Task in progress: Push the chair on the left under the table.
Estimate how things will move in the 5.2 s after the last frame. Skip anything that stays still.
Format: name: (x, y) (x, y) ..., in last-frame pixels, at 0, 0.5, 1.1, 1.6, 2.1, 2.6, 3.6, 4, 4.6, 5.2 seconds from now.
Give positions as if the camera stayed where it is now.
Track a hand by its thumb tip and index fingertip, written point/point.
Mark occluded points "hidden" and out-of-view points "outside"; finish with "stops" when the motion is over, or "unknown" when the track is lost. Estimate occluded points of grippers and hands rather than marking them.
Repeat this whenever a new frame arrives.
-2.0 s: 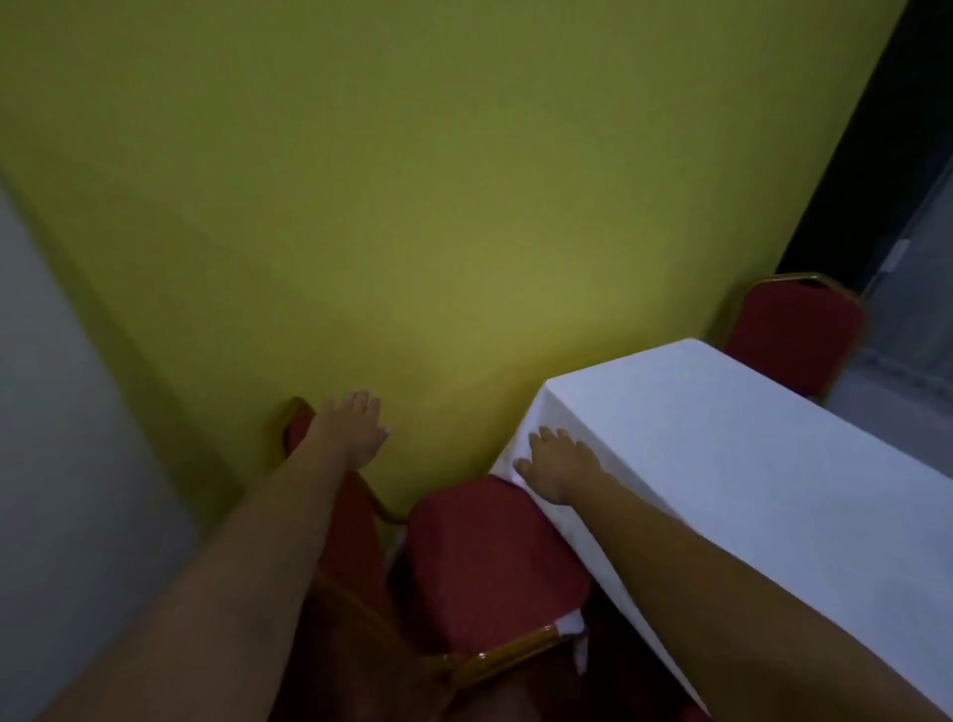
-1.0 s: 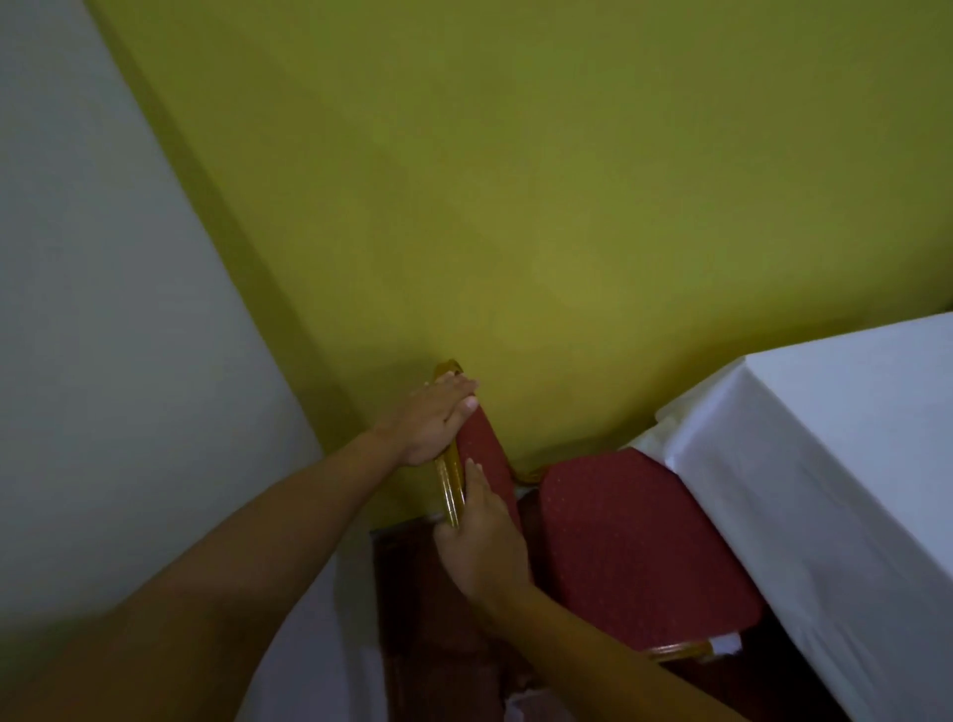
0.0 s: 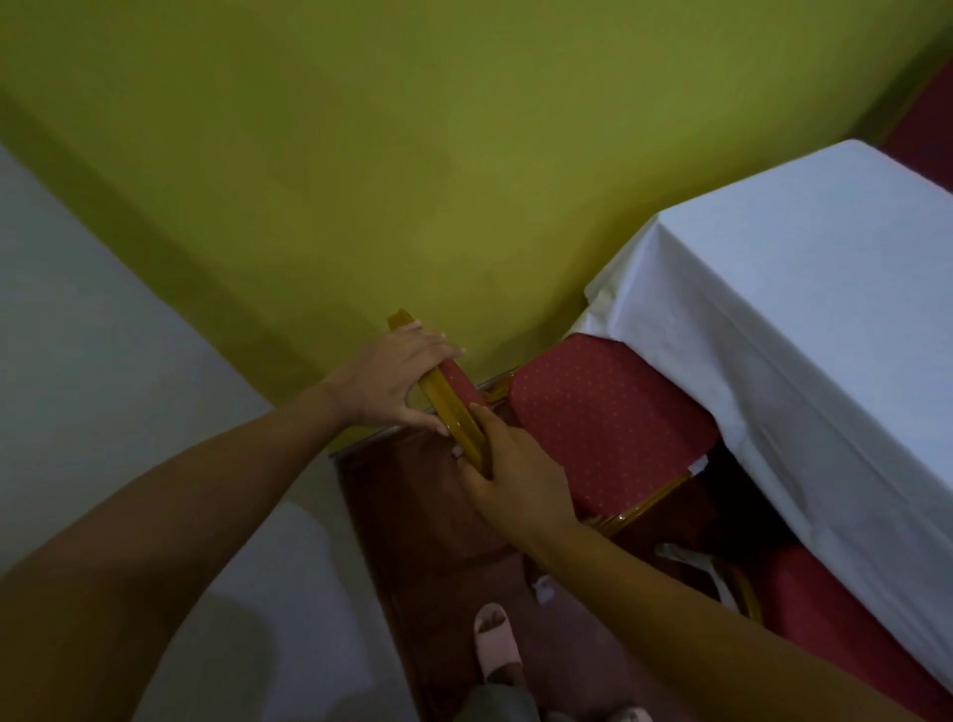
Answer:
red padded chair with gold frame: (548, 424) (553, 450) (595, 455) (625, 447) (641, 476) (675, 439) (680, 402) (684, 397) (679, 394) (694, 409)
left hand: (454, 426)/(459, 350) (481, 463)/(461, 388) (515, 442)/(501, 374) (597, 469)/(567, 392) (588, 470)/(563, 392) (687, 461)/(632, 392) (689, 398)/(647, 331) (709, 391)/(667, 331) (696, 384)/(658, 325) (687, 389)/(646, 321)
right hand: (457, 455)/(473, 396) (494, 509)/(490, 440) (513, 493)/(523, 424) (602, 517)/(598, 448) (599, 527)/(602, 455) (688, 491)/(692, 447) (679, 421)/(717, 394) (699, 414)/(744, 386) (692, 411)/(748, 378) (738, 468)/(772, 426)

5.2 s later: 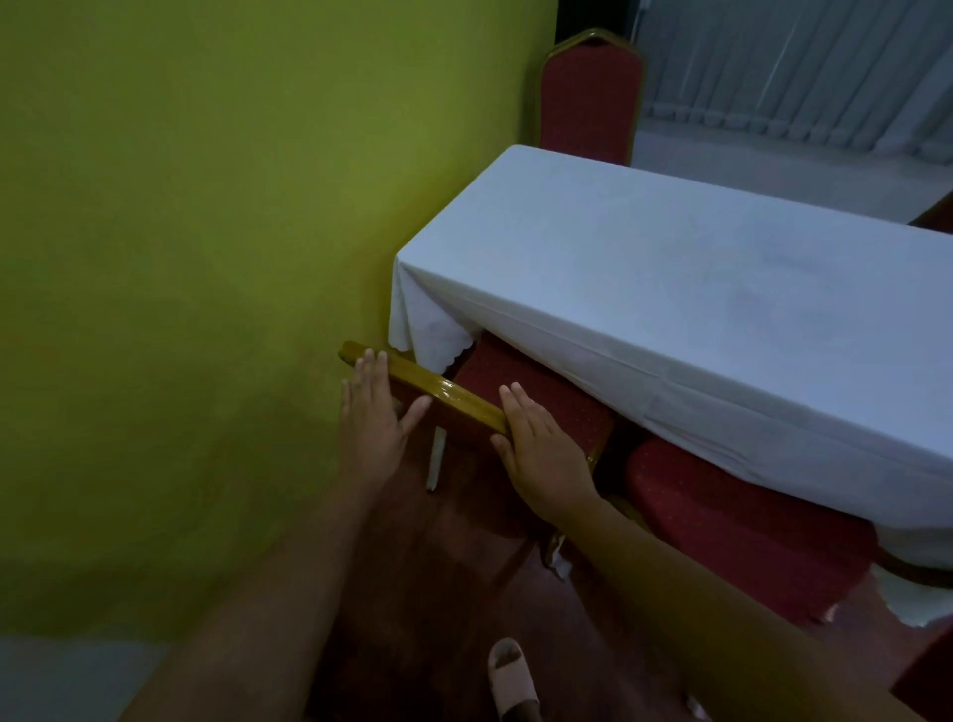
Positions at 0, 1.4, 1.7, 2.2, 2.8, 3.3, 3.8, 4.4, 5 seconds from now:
red padded chair with gold frame: (491, 395) (472, 403) stops
red padded chair with gold frame: (752, 533) (874, 610) (949, 648) outside outside (947, 667) (892, 648) (819, 593) (775, 549)
left hand: (428, 393)/(380, 355) outside outside outside outside outside outside outside/(931, 641) (947, 592)/(852, 548)
right hand: (493, 432)/(503, 386) outside outside outside outside outside outside outside outside

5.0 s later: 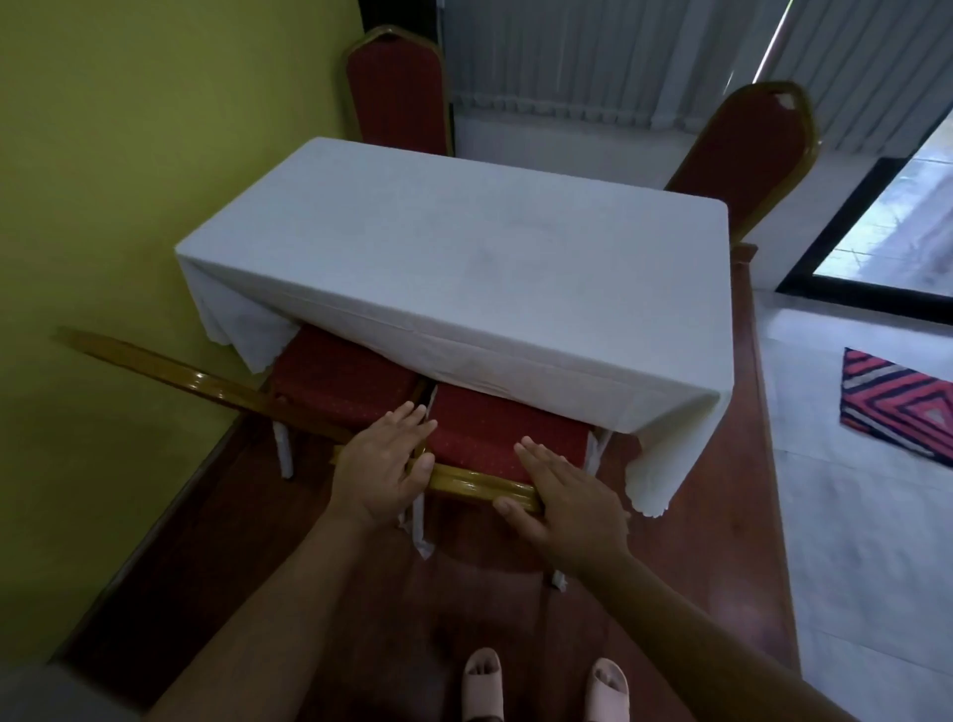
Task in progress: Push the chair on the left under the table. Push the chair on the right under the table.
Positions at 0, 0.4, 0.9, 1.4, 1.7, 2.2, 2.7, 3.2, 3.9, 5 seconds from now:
red padded chair with gold frame: (491, 459) (479, 453) (475, 447) (473, 444) (480, 447) (470, 441) (496, 448) (496, 448) hidden hidden
left hand: (433, 437)/(429, 427) (409, 420)/(409, 410) (396, 418)/(397, 407) (399, 416)/(411, 409) (409, 408)/(413, 408) (423, 413)/(413, 390) (660, 413)/(627, 374) (766, 387)/(743, 355) (831, 265)/(817, 251) (830, 89)/(815, 80)
right hand: (499, 488)/(517, 446) (468, 469)/(494, 434) (463, 474)/(487, 435) (474, 470)/(496, 430) (477, 462)/(501, 430) (492, 477)/(505, 421) (709, 489)/(708, 451) (870, 412)/(873, 394) (917, 270)/(920, 265) (866, 107)/(862, 108)

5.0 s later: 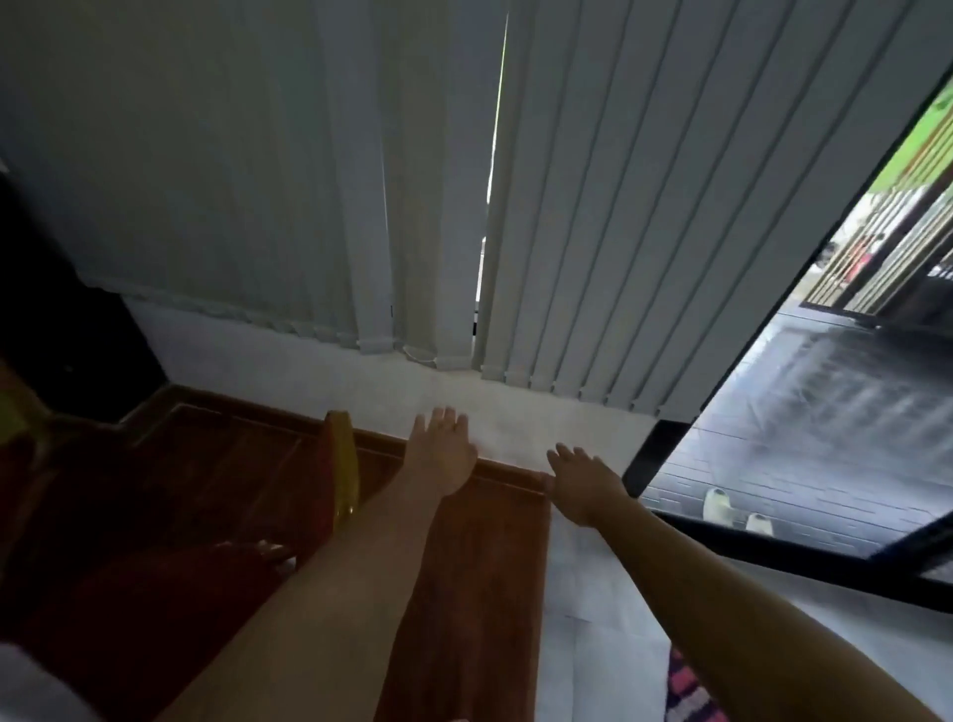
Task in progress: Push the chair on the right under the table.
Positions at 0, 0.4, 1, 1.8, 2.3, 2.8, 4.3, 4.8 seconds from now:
left hand: (473, 438)/(461, 406) (399, 365)/(380, 349) (275, 335)/(242, 334) (39, 315)/outside outside outside outside outside
right hand: (541, 473)/(550, 453) (456, 367)/(463, 358) (328, 309)/(324, 304) (77, 246)/(66, 246) outside outside outside outside

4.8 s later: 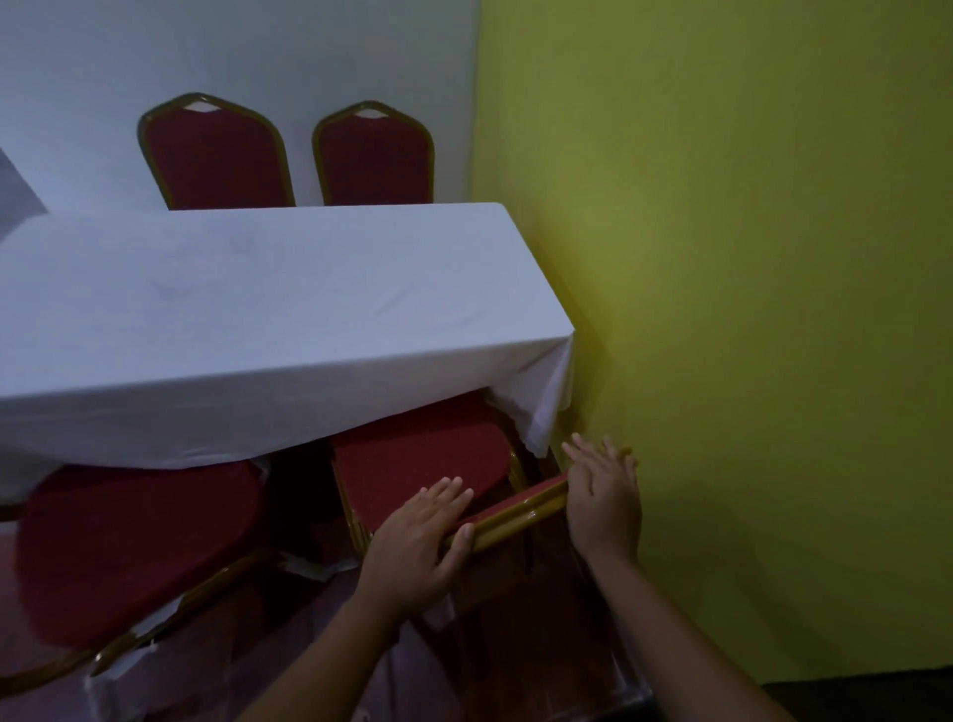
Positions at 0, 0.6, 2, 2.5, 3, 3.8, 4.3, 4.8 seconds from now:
red padded chair with gold frame: (459, 484) (459, 490) (463, 499) (430, 508) (416, 496) (427, 472) (426, 466) (400, 475)
left hand: (470, 517)/(470, 494) (481, 540)/(488, 523) (477, 522)/(487, 522) (374, 523)/(377, 520) (341, 505)/(351, 495) (355, 475)/(353, 455) (341, 496)/(334, 455) (77, 536)/(73, 495)
right hand: (582, 465)/(562, 444) (594, 481)/(593, 511) (598, 463)/(585, 489) (511, 489)/(501, 523) (513, 462)/(489, 476) (514, 437)/(502, 430) (494, 448)/(505, 421) (290, 478)/(338, 437)

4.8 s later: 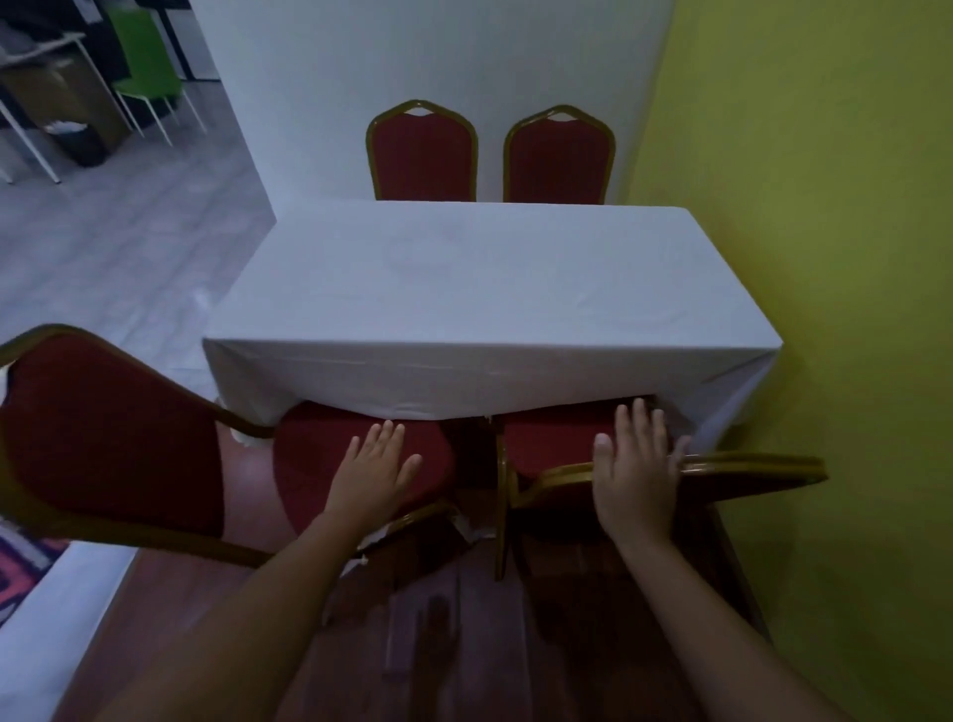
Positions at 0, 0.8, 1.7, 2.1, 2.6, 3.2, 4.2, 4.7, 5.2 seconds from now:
red padded chair with gold frame: (268, 476) (268, 476) (68, 420) (11, 410) outside outside (30, 519) (117, 509) (203, 460)
left hand: (420, 452)/(398, 421) (32, 400)/(25, 378) outside/(45, 316) outside/(59, 345) outside/(9, 390) outside/(29, 487) outside/(71, 531) (64, 575)/(145, 516) (164, 516)/(233, 468)
right hand: (604, 435)/(624, 408) (133, 428)/(172, 400) outside/(29, 387) outside outside/(4, 428) outside/(51, 532) (59, 584)/(132, 551) (198, 555)/(250, 511) (309, 480)/(347, 447)

